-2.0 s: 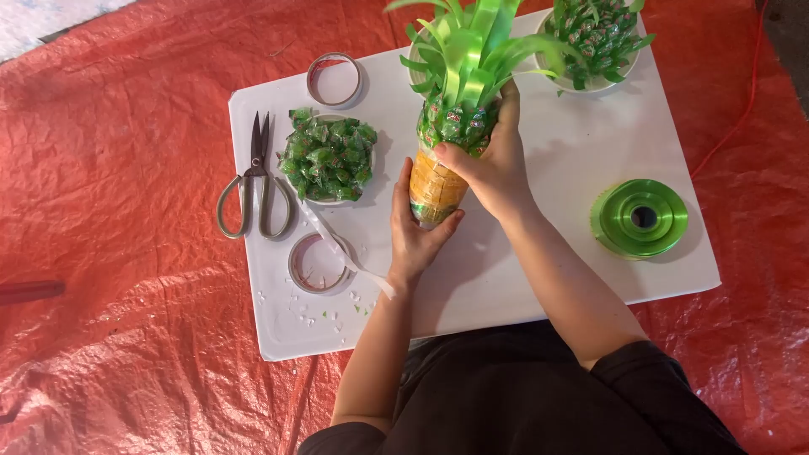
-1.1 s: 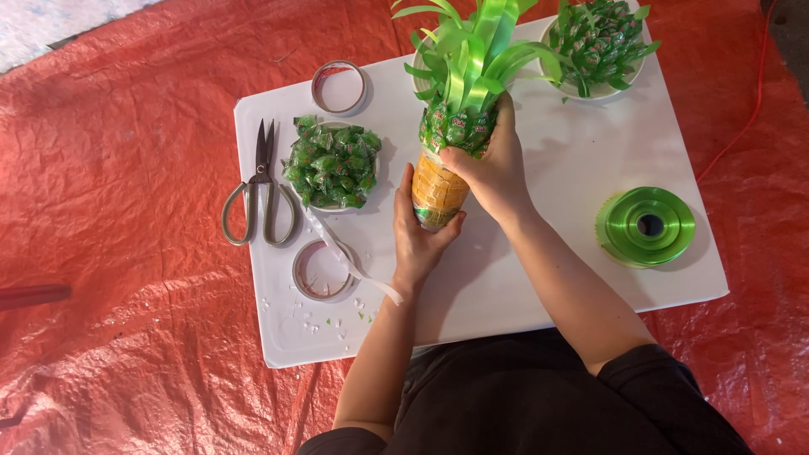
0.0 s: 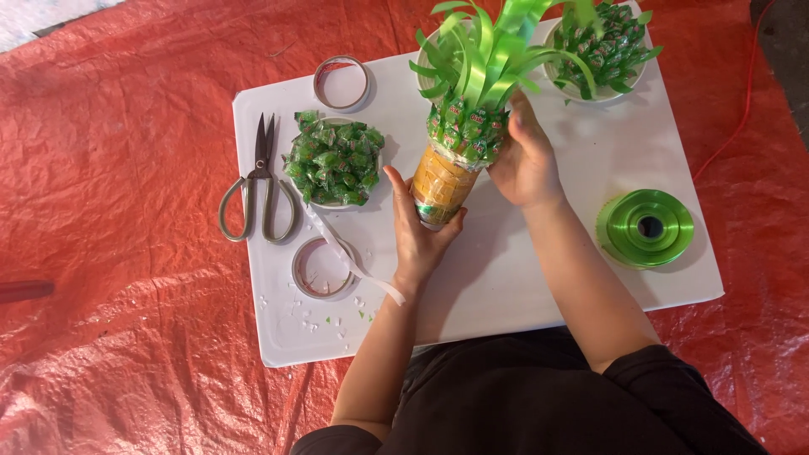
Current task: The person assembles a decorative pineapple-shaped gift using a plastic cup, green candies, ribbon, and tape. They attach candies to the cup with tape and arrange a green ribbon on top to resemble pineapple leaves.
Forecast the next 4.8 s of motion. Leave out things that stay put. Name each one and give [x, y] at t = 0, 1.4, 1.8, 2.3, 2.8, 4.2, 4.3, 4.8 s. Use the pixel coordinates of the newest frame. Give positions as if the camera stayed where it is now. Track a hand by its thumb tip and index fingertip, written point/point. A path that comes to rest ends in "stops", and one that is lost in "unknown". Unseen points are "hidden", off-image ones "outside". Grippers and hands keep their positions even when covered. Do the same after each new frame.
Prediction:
pineapple decoration with green ribbon leaves: [465, 130] [471, 129] [475, 129] [442, 129] [420, 137] [408, 143] [412, 148] [421, 166]
left hand: [462, 212]/[382, 169] [438, 203]/[418, 200] [438, 201]/[414, 193] [449, 208]/[363, 178] [406, 232]/[429, 183] [366, 217]/[453, 197] [365, 219]/[457, 203] [391, 198]/[472, 206]
right hand: [511, 115]/[487, 80] [452, 147]/[523, 85] [461, 141]/[513, 89] [540, 120]/[542, 91] [453, 163]/[449, 92] [460, 175]/[462, 97] [450, 176]/[453, 100] [433, 217]/[415, 149]

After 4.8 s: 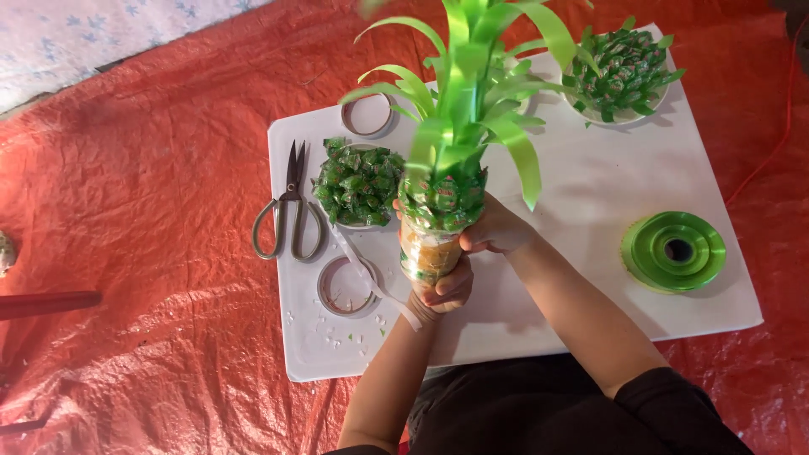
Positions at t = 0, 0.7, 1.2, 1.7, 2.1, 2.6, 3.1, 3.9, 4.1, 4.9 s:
pineapple decoration with green ribbon leaves: [442, 190] [485, 143] [515, 140] [511, 150] [506, 150] [485, 146] [501, 159] [513, 149] [529, 156] [533, 160]
strip of white tape backing: [368, 278] [368, 278] [368, 278] [368, 278] [368, 278] [368, 278] [368, 278] [368, 278] [376, 295] [331, 311]
left hand: [413, 219]/[493, 228] [463, 223]/[506, 242] [473, 232]/[462, 204] [499, 238]/[463, 193] [508, 246]/[454, 192] [493, 240]/[442, 189] [491, 236]/[440, 185] [412, 323]/[401, 299] [393, 317]/[397, 302] [369, 331]/[350, 320]
right hand: [453, 239]/[437, 173] [497, 187]/[514, 107] [497, 184]/[567, 124] [478, 189]/[569, 130] [482, 191]/[559, 135] [496, 195]/[548, 126] [498, 204]/[565, 123] [505, 203]/[584, 124] [517, 214]/[542, 147] [533, 225]/[544, 198]

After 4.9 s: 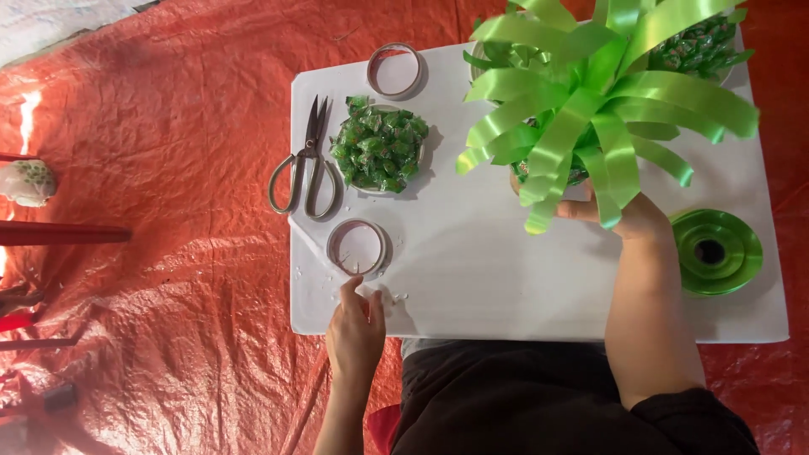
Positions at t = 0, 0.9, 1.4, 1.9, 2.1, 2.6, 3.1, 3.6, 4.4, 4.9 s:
left hand: [376, 295]/[359, 283] [362, 186]/[354, 164] [346, 154]/[345, 149] [333, 137]/[341, 138] [337, 127]/[341, 134] [335, 125]/[341, 126] [338, 125]/[344, 125] [315, 122]/[323, 123] [327, 124]/[334, 125] [346, 132]/[353, 125]
right hand: [558, 208]/[575, 181] [557, 189]/[566, 155] [590, 197]/[590, 153] [684, 186]/[697, 206] [634, 264]/[630, 286] [385, 160]/[378, 107] [380, 143]/[382, 129] [372, 142]/[377, 128] [361, 133]/[355, 130] [369, 136]/[374, 142]

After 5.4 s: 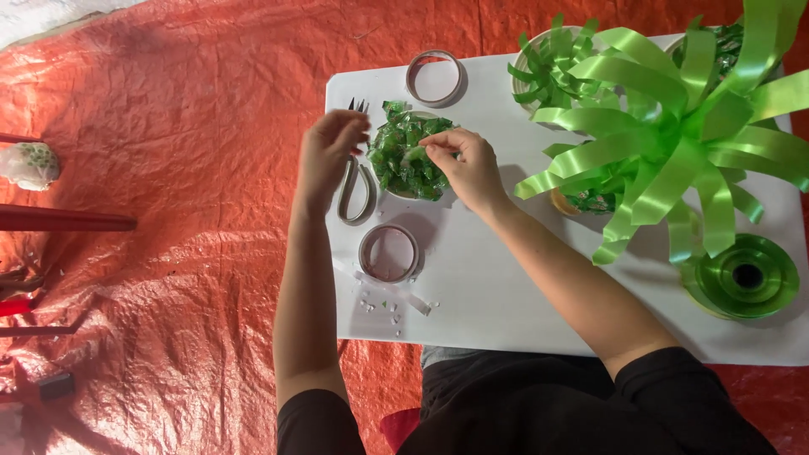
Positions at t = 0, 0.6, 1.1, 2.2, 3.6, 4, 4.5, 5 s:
metal scissors: [351, 162] [351, 162] [351, 162] [351, 162] [355, 158] [346, 154] [393, 275] [478, 298]
thin roll of white tape: [434, 77] [434, 77] [434, 77] [431, 84] [463, 177] [456, 192] [455, 192] [451, 208]
left hand: [360, 122]/[366, 117] [370, 131]/[363, 115] [403, 102]/[401, 90] [417, 75]/[403, 79] [348, 202]/[336, 170] [341, 201]/[312, 162] [435, 308]/[434, 311] [481, 348]/[486, 284]
right hand: [427, 147]/[421, 148] [456, 192]/[450, 170] [472, 204]/[463, 203] [472, 209]/[469, 208] [490, 197]/[471, 201] [490, 203]/[477, 207] [492, 201]/[476, 205] [493, 206]/[478, 216]

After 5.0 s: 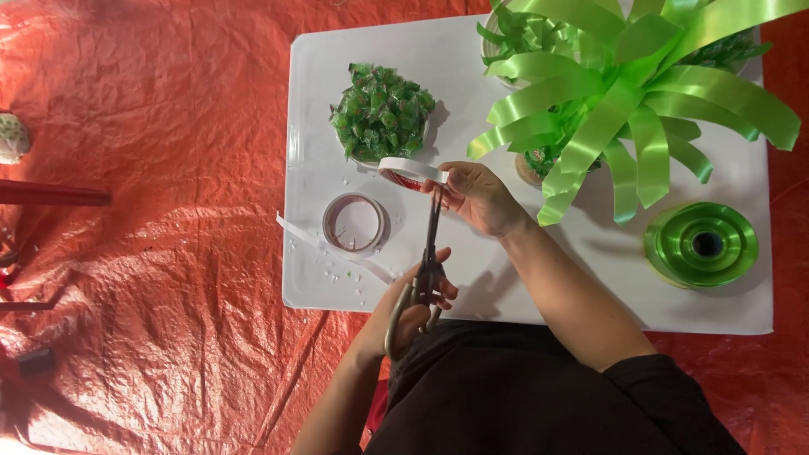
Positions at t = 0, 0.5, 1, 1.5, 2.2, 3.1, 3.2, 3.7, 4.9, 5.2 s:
metal scissors: [429, 263] [424, 259] [429, 261] [431, 258] [429, 249] [299, 87] [307, 88] [319, 85] stops
thin roll of white tape: [412, 174] [399, 197] [398, 190] [400, 193] [399, 179] [417, 205] [418, 206] [375, 224] [367, 222] [380, 222]
left hand: [432, 313]/[444, 251] [430, 310]/[444, 245] [440, 300]/[451, 244] [436, 301]/[459, 277] [429, 301]/[440, 236] [314, 108]/[284, 95] [318, 106]/[292, 96] [313, 92]/[286, 77] [272, 198]/[274, 174] [363, 227]/[363, 209]
right hand: [451, 171]/[437, 181] [440, 189]/[427, 206] [440, 193]/[422, 210] [442, 192]/[423, 209] [452, 181]/[426, 195] [421, 244]/[408, 220] [420, 243]/[408, 222] [387, 274]/[364, 248] [391, 261]/[370, 234] [469, 193]/[419, 182]

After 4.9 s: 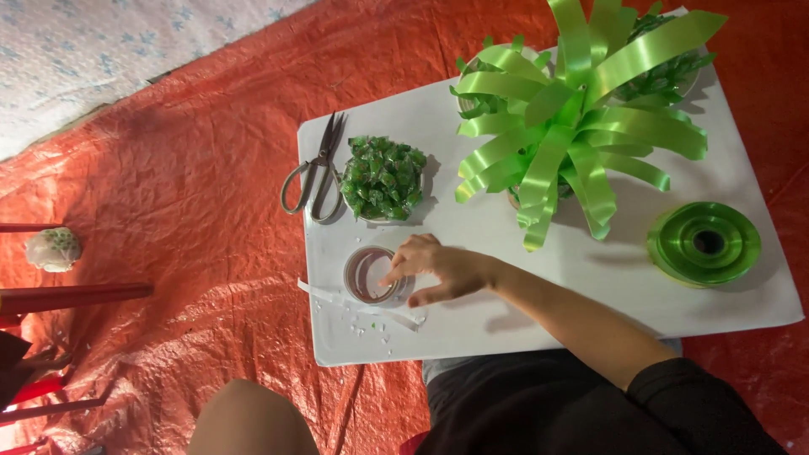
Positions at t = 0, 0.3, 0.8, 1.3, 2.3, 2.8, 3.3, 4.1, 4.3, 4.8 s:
green wrapped candy: hidden hidden hidden hidden [380, 172] [429, 205] [443, 210] [444, 207] [442, 192] [378, 164]
left hand: [293, 268]/[292, 249] [370, 280]/[368, 265] [459, 248]/[461, 244] [443, 266]/[436, 271] [367, 162]/[331, 114] [410, 201]/[380, 169] [356, 172]/[325, 149] [374, 162]/[348, 137] [355, 160]/[335, 140] [357, 159]/[334, 127]
right hand: [406, 306]/[384, 284] [464, 234]/[420, 231] [469, 253]/[415, 233] [447, 240]/[415, 230] [442, 221]/[459, 232] [446, 218]/[445, 205] [449, 215]/[443, 205] [445, 209]/[441, 207] [437, 197]/[435, 189] [380, 162]/[391, 181]

